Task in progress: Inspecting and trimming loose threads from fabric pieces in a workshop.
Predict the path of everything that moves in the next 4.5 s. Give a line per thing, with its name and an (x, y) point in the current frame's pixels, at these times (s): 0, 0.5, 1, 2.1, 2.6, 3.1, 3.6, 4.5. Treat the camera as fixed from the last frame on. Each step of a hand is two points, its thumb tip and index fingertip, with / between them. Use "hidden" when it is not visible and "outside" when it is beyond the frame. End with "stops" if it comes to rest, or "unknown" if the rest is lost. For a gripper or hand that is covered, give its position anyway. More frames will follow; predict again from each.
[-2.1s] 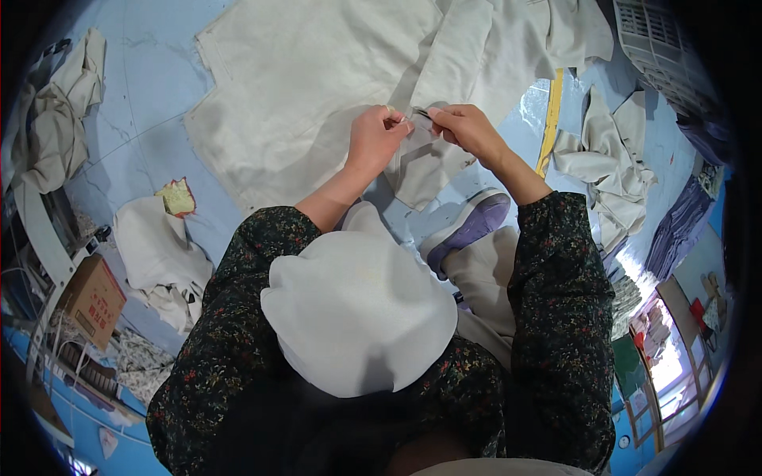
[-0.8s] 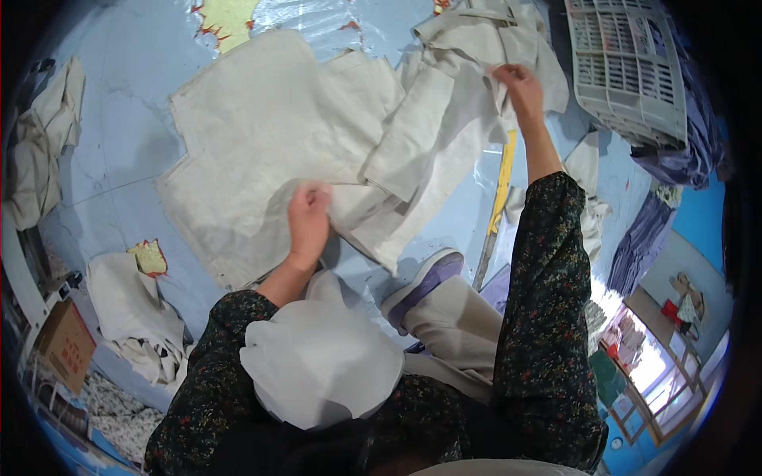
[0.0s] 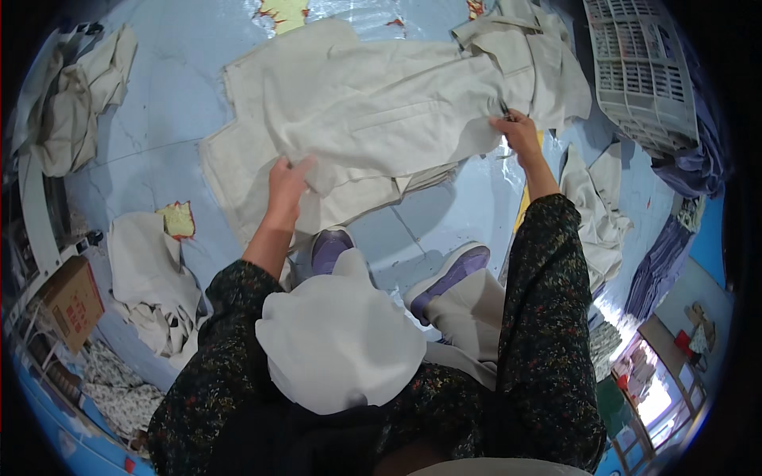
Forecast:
black thread snips: (506, 112) (543, 25) hidden hidden hidden (458, 143) (437, 148) (506, 83)
beige garment piece: (399, 117) (293, 92) (326, 125) (335, 131) stops
beige garment piece: hidden hidden (506, 78) (523, 93) (564, 111) (471, 124) (473, 117) (470, 135)
left hand: (309, 154)/(302, 155) (130, 173)/(141, 162) (239, 221)/(247, 225) (418, 156)/(418, 154) (492, 154)/(484, 109) (432, 162)/(432, 164) (432, 167)/(426, 169) (398, 198)/(413, 190)
right hand: (494, 114)/(496, 114) (512, 35)/(509, 28) (439, 145)/(450, 154) (584, 73)/(579, 75) (610, 118)/(598, 114) (467, 131)/(461, 154) (433, 135)/(443, 158) (510, 75)/(497, 87)

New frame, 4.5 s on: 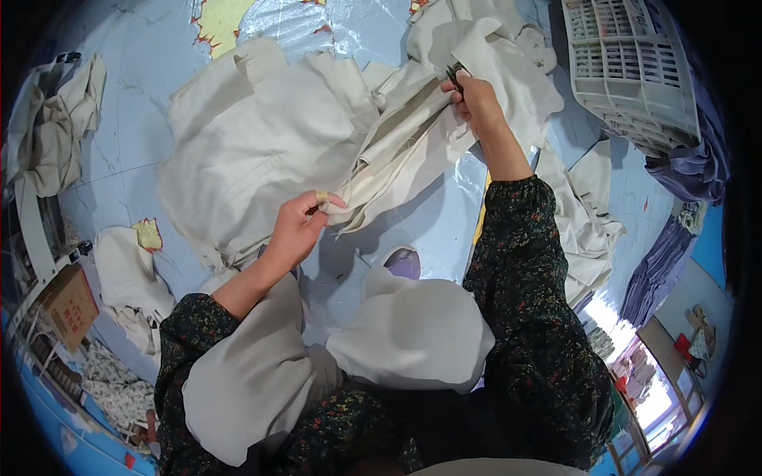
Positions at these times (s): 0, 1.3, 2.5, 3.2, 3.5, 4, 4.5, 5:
black thread snips: (455, 79) hidden (575, 67) (449, 140) (435, 133) (425, 139) (413, 147) (396, 149)
beige garment piece: (405, 143) (220, 91) (254, 168) stops
beige garment piece: hidden hidden (497, 98) (395, 158) (388, 159) (390, 161) (383, 164) (391, 169)
left hand: (324, 215)/(340, 206) (34, 161)/(31, 145) (293, 170)/(295, 141) (343, 163)/(340, 156) (343, 166)/(339, 162) (347, 172)/(350, 149) (357, 165)/(356, 151) (354, 159)/(352, 147)
right hand: (460, 69)/(444, 85) outside (555, 86)/(544, 62) (462, 131)/(444, 145) (440, 124)/(427, 141) (445, 122)/(429, 121) (404, 141)/(399, 115) (439, 125)/(424, 133)

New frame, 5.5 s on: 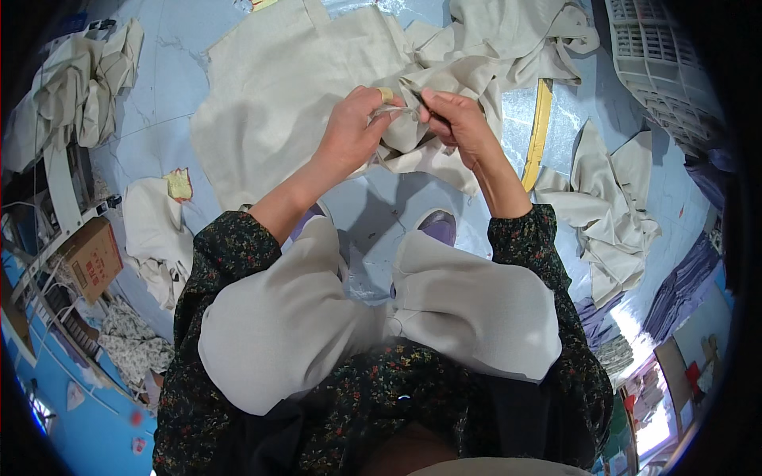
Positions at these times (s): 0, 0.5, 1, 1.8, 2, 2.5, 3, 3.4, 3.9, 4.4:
black thread snips: (420, 101) (492, 161) outside (424, 66) (395, 53) (483, 17) (537, 4) outside hidden (469, 119)
beige garment piece: (435, 113) (423, 105) (212, 5) (306, 107) (300, 99) (285, 95) stops
beige garment piece: hidden hidden hidden (502, 20) (502, 20) (513, 18) (545, 19) (501, 22) (585, 24) (449, 79)
left hand: (389, 111)/(392, 102) (377, 119)/(377, 127) (73, 135)/(74, 105) (279, 189)/(274, 216) (276, 165)/(272, 187) (351, 112)/(338, 125) (461, 46)/(455, 39) (402, 92)/(403, 97) outside (400, 117)/(397, 109)
right hand: (436, 86)/(431, 112) (479, 149)/(486, 154) outside (409, 81)/(422, 67) (402, 55)/(397, 39) (483, 22)/(481, 9) unknown

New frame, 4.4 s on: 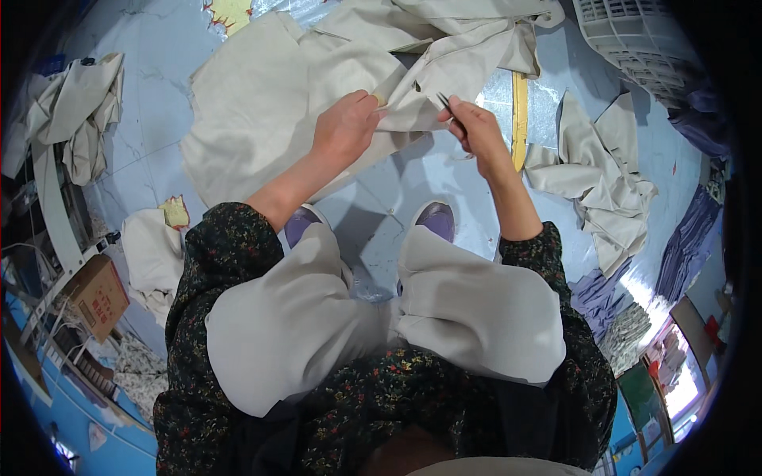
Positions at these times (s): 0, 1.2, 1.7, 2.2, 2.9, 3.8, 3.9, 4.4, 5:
black thread snips: (448, 107) (456, 83) (446, 103) (397, 102) (320, 107) (530, 11) (567, 5) (424, 85) hidden
beige garment piece: (423, 71) (382, 85) (339, 80) (321, 86) (318, 103) outside (137, 37) (293, 116) (242, 102)
beige garment piece: hidden hidden hidden hidden hidden hidden hidden (467, 22) (514, 4)
left hand: (381, 115)/(377, 108) (330, 114)/(330, 93) (275, 49)/(286, 56) (316, 119)/(311, 116) (321, 157)/(307, 142) (45, 129)/(41, 112) (58, 189)/(52, 166) (212, 212)/(216, 202) (342, 32)/(317, 1)
right hand: (454, 97)/(445, 119) (446, 83)/(443, 75) (423, 104)/(430, 101) (329, 103)/(344, 113) (327, 95)/(343, 108) unknown

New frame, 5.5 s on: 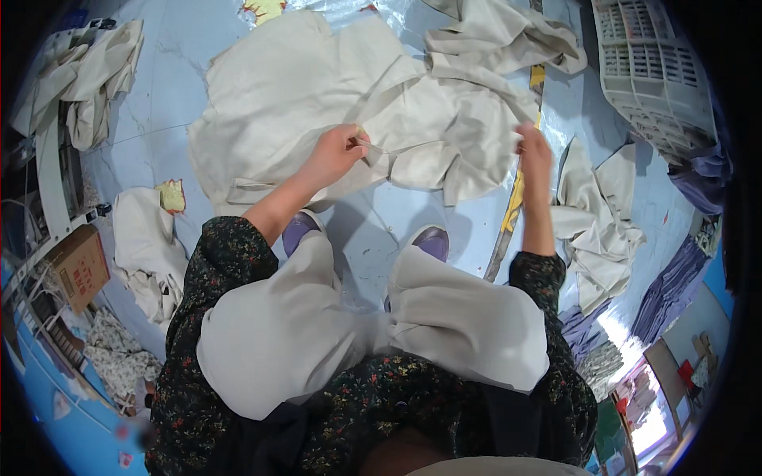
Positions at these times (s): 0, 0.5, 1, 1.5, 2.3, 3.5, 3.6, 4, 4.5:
black thread snips: hidden (442, 87) (400, 145) (445, 118) (602, 44) hidden (707, 128) (476, 122) (390, 138)
beige garment piece: (441, 131) (417, 123) (427, 114) (425, 124) (284, 29) (270, 113) stops
beige garment piece: hidden hidden hidden hidden hidden (578, 21) (549, 57) (405, 116) (399, 105)
left hand: (366, 147)/(365, 139) (361, 158)/(360, 150) (358, 149)/(359, 144) (318, 123)/(327, 100) (86, 149)/(90, 122) (428, 86)/(419, 33) (401, 78)/(407, 50) (355, 135)/(352, 127) (358, 138)/(350, 136)
right hand: (526, 126)/(514, 130) (445, 73)/(435, 89) (399, 151)/(409, 146) (521, 98)/(535, 107) (558, 39)/(562, 57) unknown

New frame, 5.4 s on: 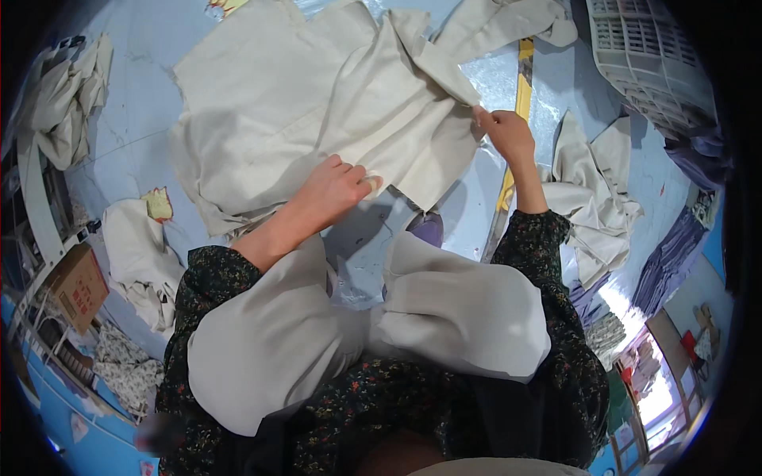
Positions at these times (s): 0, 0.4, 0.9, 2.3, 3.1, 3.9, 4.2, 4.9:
black thread snips: (453, 138) (479, 144) (518, 110) (445, 70) hidden (447, 130) (433, 117) (300, 161)
beige garment piece: (393, 113) (396, 115) (394, 113) (289, 79) (287, 88) stops
beige garment piece: (506, 24) (506, 24) (506, 24) (506, 24) outside (373, 152) (372, 151) (342, 165)
left hand: (350, 187)/(379, 179) (347, 189)/(376, 180) (364, 204)/(375, 192) (217, 188)/(218, 177) (334, 42)/(367, 58) (275, 155)/(290, 149) (253, 151)/(278, 149) (258, 159)/(262, 157)
right hand: (469, 103)/(478, 119) (486, 132)/(470, 141) (516, 95)/(502, 101) (435, 73)/(422, 62) unknown

